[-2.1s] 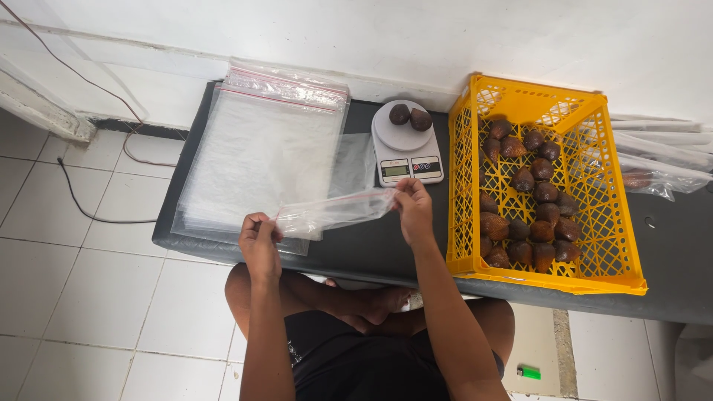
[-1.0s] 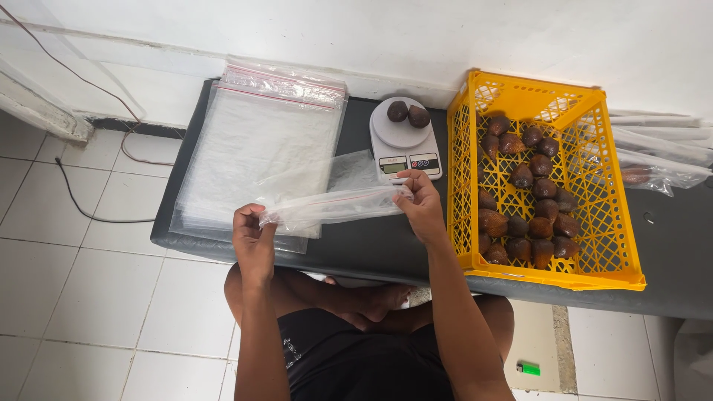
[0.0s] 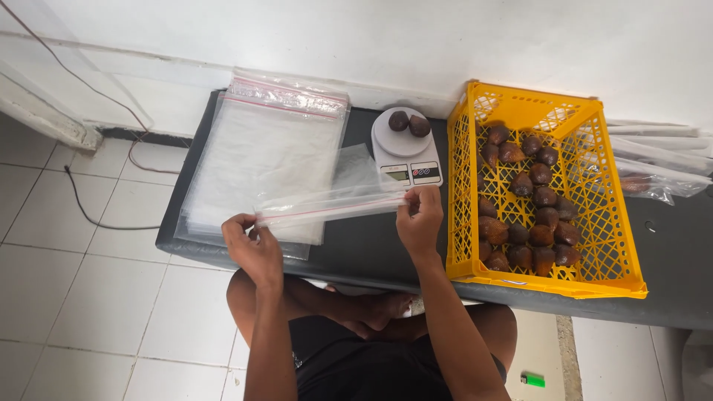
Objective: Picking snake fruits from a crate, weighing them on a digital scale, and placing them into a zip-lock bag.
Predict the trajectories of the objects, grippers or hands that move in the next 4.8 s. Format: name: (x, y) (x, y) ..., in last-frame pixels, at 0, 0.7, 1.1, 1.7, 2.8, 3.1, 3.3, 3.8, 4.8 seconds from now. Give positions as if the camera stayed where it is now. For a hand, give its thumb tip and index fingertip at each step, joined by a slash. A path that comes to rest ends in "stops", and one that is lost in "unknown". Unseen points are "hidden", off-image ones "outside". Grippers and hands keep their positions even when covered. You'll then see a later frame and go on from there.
clear zip-lock bag: (332, 200) (336, 195) (341, 201) (335, 217) (325, 174) (330, 175) (342, 172) (354, 181) (328, 179)
left hand: (259, 225)/(253, 221) (271, 217)/(265, 217) (275, 228)/(268, 223) (261, 230)/(256, 240) (268, 208)/(257, 202) (273, 208)/(266, 204) (281, 208)/(275, 201) (294, 198)/(293, 204) (258, 194)/(255, 194)
right hand: (405, 199)/(406, 196) (407, 198)/(408, 192) (409, 196)/(412, 186) (403, 199)/(408, 209) (384, 175)/(386, 162) (397, 167)/(389, 157) (406, 161)/(404, 147) (411, 158)/(405, 155) (396, 169)/(398, 165)

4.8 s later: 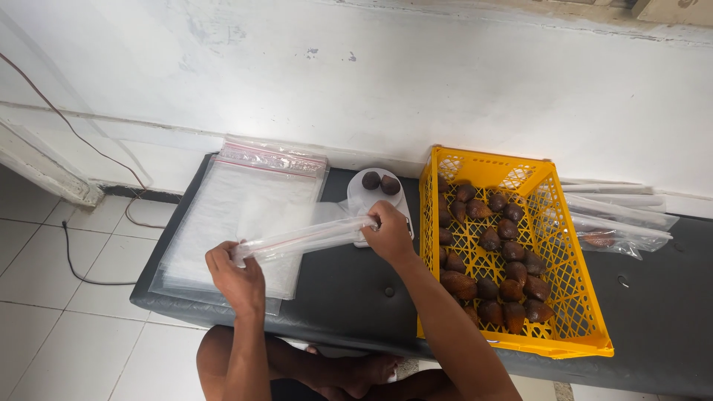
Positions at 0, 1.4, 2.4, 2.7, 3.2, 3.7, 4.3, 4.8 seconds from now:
clear zip-lock bag: (305, 232) (348, 234) (328, 221) (329, 219) (319, 218) (336, 209) (344, 226) (346, 236)
left hand: (240, 246)/(236, 245) (294, 244)/(294, 243) (270, 239)/(264, 230) (261, 240)/(262, 232) (257, 242)/(251, 235) (271, 243)/(267, 235) (288, 243)/(289, 239) (285, 243)/(285, 246)
right hand: (369, 224)/(370, 219) (397, 207)/(392, 201) (390, 214)/(388, 202) (395, 207)/(395, 204) (384, 209)/(384, 198) (402, 204)/(405, 190) (402, 205)/(399, 199) (405, 201)/(409, 206)

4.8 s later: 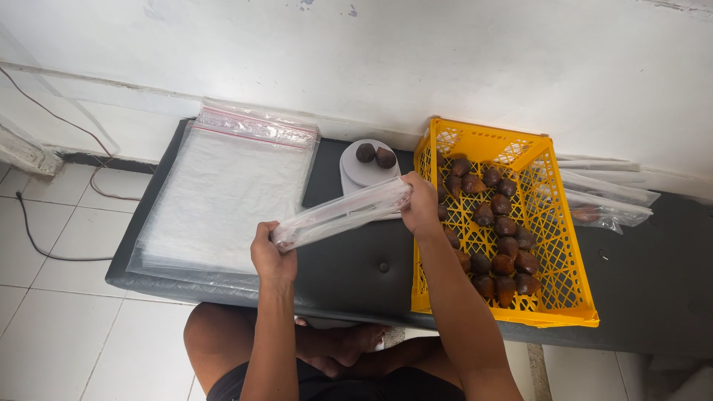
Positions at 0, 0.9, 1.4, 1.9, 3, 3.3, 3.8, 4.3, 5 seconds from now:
clear zip-lock bag: (340, 214) (326, 197) (325, 193) (320, 188) (327, 194) (341, 219) (342, 247) (336, 260) (341, 236)
left hand: (274, 222)/(275, 225) (260, 216)/(253, 212) (253, 206)/(247, 209) (257, 218)/(245, 208) (251, 234)/(238, 221) (264, 243)/(257, 231) (273, 247)/(273, 254) (262, 252)/(258, 257) (261, 253)/(260, 229)
right hand: (402, 177)/(407, 182) (391, 187)/(396, 181) (392, 181)/(401, 192) (392, 191)/(387, 174) (411, 209)/(409, 189) (417, 235)/(426, 218) (411, 241)/(411, 234) (407, 243)/(407, 252) (421, 248)/(419, 227)

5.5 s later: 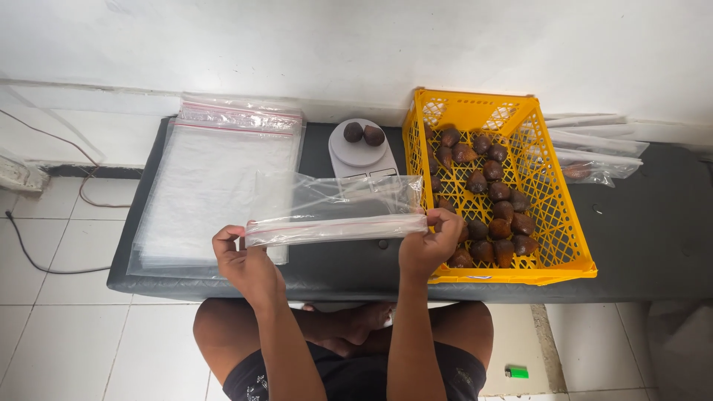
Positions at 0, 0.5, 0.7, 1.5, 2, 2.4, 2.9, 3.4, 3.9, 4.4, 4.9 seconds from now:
clear zip-lock bag: (335, 215) (322, 207) (326, 203) (344, 225) (338, 230) (341, 235) (338, 230) (321, 227) stops
left hand: (257, 236)/(243, 234) (245, 230)/(230, 225) (247, 228)/(233, 224) (267, 242)/(261, 227) (262, 239)/(258, 232) (274, 227)/(278, 237) (270, 242)/(260, 227) (249, 241)/(242, 224) (253, 256)/(241, 232) (260, 239)/(252, 234) (250, 239)/(247, 222)
right hand: (423, 214)/(429, 217) (400, 219)/(410, 215) (408, 212)/(417, 204) (426, 221)/(435, 211) (415, 221)/(412, 213) (417, 218)/(409, 221) (413, 233)/(419, 217) (400, 223)/(397, 203) (403, 233)/(403, 205) (411, 216)/(413, 238) (403, 224)/(403, 202)

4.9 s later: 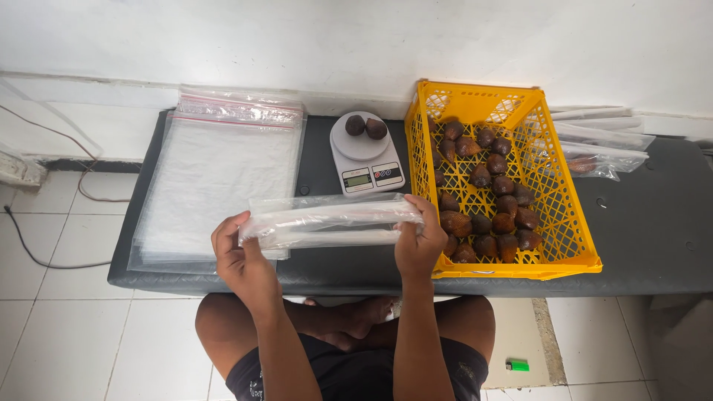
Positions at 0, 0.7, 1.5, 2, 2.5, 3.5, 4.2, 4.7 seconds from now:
clear zip-lock bag: (330, 223) (339, 227) (353, 226) (353, 227) (355, 219) stops
reddish-brown snake fruit: (377, 128) (377, 128) (377, 128) (377, 128) (378, 122) hidden (362, 224) (362, 224)
dark brown snake fruit: (354, 125) (354, 125) (354, 125) (354, 125) (354, 125) (354, 125) (357, 135) (346, 207)
left hand: (252, 235)/(248, 218) (292, 229)/(296, 215) (331, 228)/(329, 206) (352, 236)/(340, 230) (319, 221)/(306, 207) (323, 224)/(316, 211) stops
right hand: (407, 220)/(406, 197) (406, 222)/(398, 199) (370, 234)/(361, 224) (363, 248)/(369, 212) (378, 139)/(382, 113) (347, 200)/(345, 188) (358, 145)/(358, 129) (345, 215)/(342, 197)

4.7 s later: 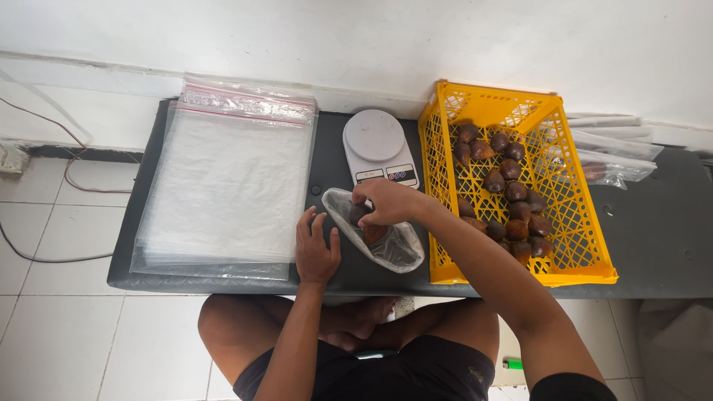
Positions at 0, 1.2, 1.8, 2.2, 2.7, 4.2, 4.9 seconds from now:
clear zip-lock bag: (373, 232) (375, 231) (375, 240) (376, 241) (377, 237) (357, 213) (370, 201)
reddish-brown snake fruit: (374, 233) (374, 233) (374, 237) (375, 239) (376, 237) (363, 215) (367, 207)
dark brown snake fruit: (360, 214) (346, 218) (343, 233) (349, 239) (350, 239) (336, 219) (332, 208)
left hand: (334, 229)/(326, 215) (328, 217)/(307, 205) (320, 231)/(313, 221) (323, 234)/(315, 231) (324, 233)/(320, 235) (286, 229)/(296, 217) (295, 210)/(295, 209)
right hand: (360, 223)/(356, 204) (408, 227)/(403, 224) (408, 228)/(394, 218) (405, 229)/(394, 216) (403, 223)/(393, 215) (414, 189)/(398, 172) (412, 176)/(415, 166)

